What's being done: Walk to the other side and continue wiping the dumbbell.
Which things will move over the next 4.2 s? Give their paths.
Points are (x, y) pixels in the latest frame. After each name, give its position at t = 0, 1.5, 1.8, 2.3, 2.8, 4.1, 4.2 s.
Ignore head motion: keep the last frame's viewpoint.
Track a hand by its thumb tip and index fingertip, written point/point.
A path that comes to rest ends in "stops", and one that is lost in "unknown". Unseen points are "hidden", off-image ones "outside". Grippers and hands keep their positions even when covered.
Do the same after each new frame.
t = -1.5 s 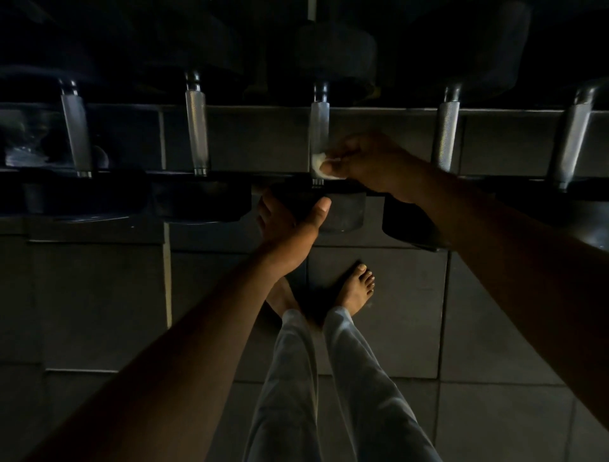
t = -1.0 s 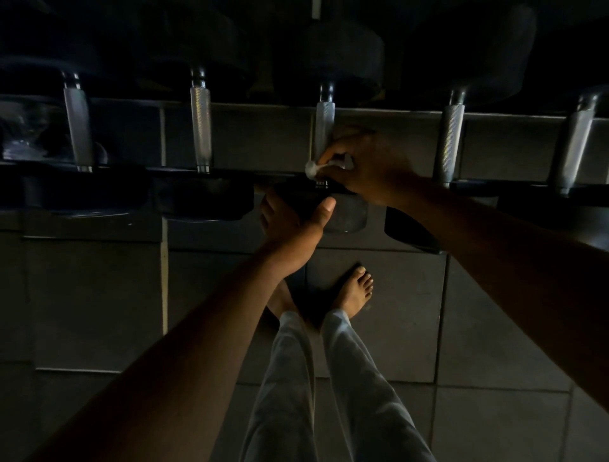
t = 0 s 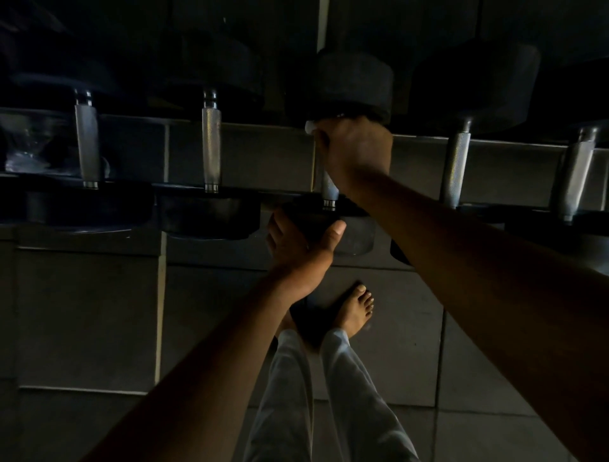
small white wet wipe: (311, 127) (352, 128) (346, 173) (345, 193) (306, 138) (309, 196) (312, 192)
left hand: (339, 224)/(280, 199) (339, 226)/(281, 196) (340, 226)/(281, 195) (340, 226)/(281, 195) (344, 227)/(282, 199) (321, 241)/(282, 207) (322, 240)/(285, 210)
right hand: (318, 125)/(317, 119) (346, 138)/(341, 145) (343, 173)/(343, 178) (338, 188)/(347, 191) (309, 138)/(318, 138) (323, 198)/(314, 195) (312, 197)/(315, 192)

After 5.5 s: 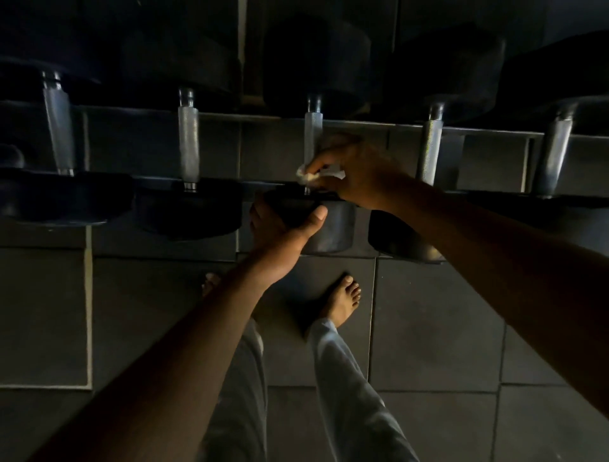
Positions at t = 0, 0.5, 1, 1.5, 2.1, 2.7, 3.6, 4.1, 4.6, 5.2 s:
small white wet wipe: (312, 173) (311, 179) (310, 184) (315, 183) (320, 183) (318, 178) (300, 120) (300, 120) (328, 116) (328, 119)

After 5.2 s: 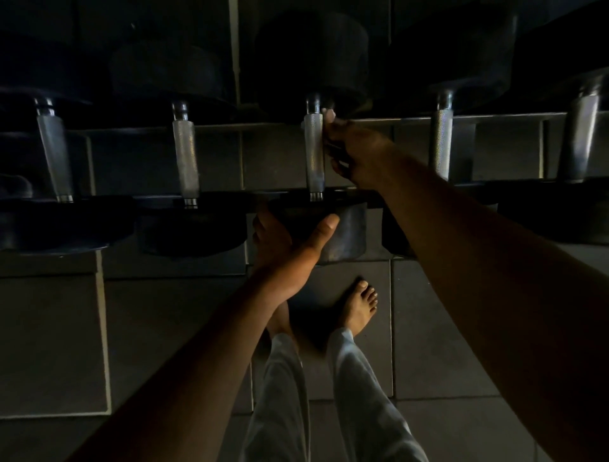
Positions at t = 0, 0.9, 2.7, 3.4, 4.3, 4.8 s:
small white wet wipe: (328, 118) (314, 137) (303, 177) (454, 173) (435, 179) (429, 183)
left hand: (336, 224)/(275, 192) (334, 225)/(274, 195) (321, 228)/(277, 198) (434, 217)/(417, 190) (475, 219)/(407, 187) (498, 218)/(392, 183)
right hand: (322, 117)/(319, 130) (315, 140)/(323, 137) (295, 165)/(302, 164) (460, 135)/(457, 146) (453, 178)/(433, 167) (443, 187)/(427, 173)

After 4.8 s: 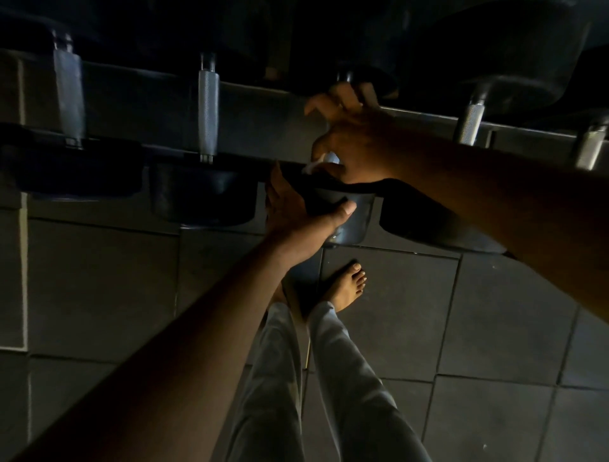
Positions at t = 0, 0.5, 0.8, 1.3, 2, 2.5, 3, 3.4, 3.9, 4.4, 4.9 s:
small white wet wipe: (318, 165) (317, 165) (337, 168) (336, 168) (342, 169) (331, 164) (328, 113) (324, 98) (320, 99) (357, 98) (354, 103)
left hand: (357, 207)/(281, 158) (357, 208)/(284, 156) (346, 209)/(285, 158) (344, 209)/(290, 161) (343, 210)/(295, 166) (346, 211)/(297, 167) (347, 210)/(298, 168) (351, 212)/(292, 162) (351, 215)/(297, 165) (352, 217)/(300, 164) (342, 220)/(301, 167)
right hand: (328, 171)/(319, 155) (320, 177)/(324, 164) (340, 173)/(344, 168) (338, 170)/(345, 174) (341, 174)/(346, 165) (333, 169)/(324, 153) (332, 111)/(331, 94) (326, 99)/(332, 86) (322, 101)/(332, 94) (352, 97)/(346, 110) (350, 102)/(346, 117)

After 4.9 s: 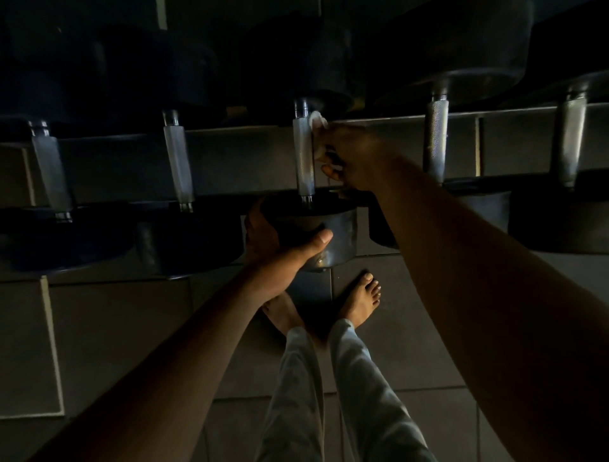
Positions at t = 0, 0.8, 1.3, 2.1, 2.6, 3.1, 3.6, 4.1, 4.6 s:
small white wet wipe: (317, 124) (293, 128) (277, 141) (288, 192) (295, 183) (456, 142) (446, 162) (449, 167) (453, 172)
left hand: (326, 242)/(278, 196) (330, 239)/(270, 196) (328, 242)/(276, 197) (309, 248)/(271, 200) (318, 249)/(269, 198) (448, 211)/(396, 160) (487, 202)/(406, 174) (480, 211)/(421, 187) (483, 212)/(422, 179)
right hand: (312, 124)/(313, 138) (292, 132)/(301, 114) (289, 140)/(297, 134) (292, 189)/(288, 190) (293, 181)/(297, 177) (459, 133)/(452, 134) (456, 168)/(440, 154) unknown

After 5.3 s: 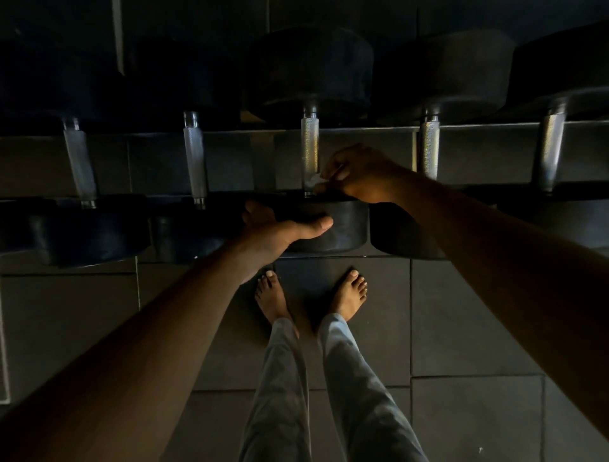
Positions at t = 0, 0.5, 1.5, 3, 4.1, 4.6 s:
small white wet wipe: (315, 180) (315, 177) (314, 170) (308, 125) (323, 156) (322, 172)
right hand: (324, 189)/(323, 178) (327, 180)/(313, 171) (307, 174)/(302, 168) (314, 124)/(318, 124) (318, 158)/(319, 160) (322, 180)/(326, 184)

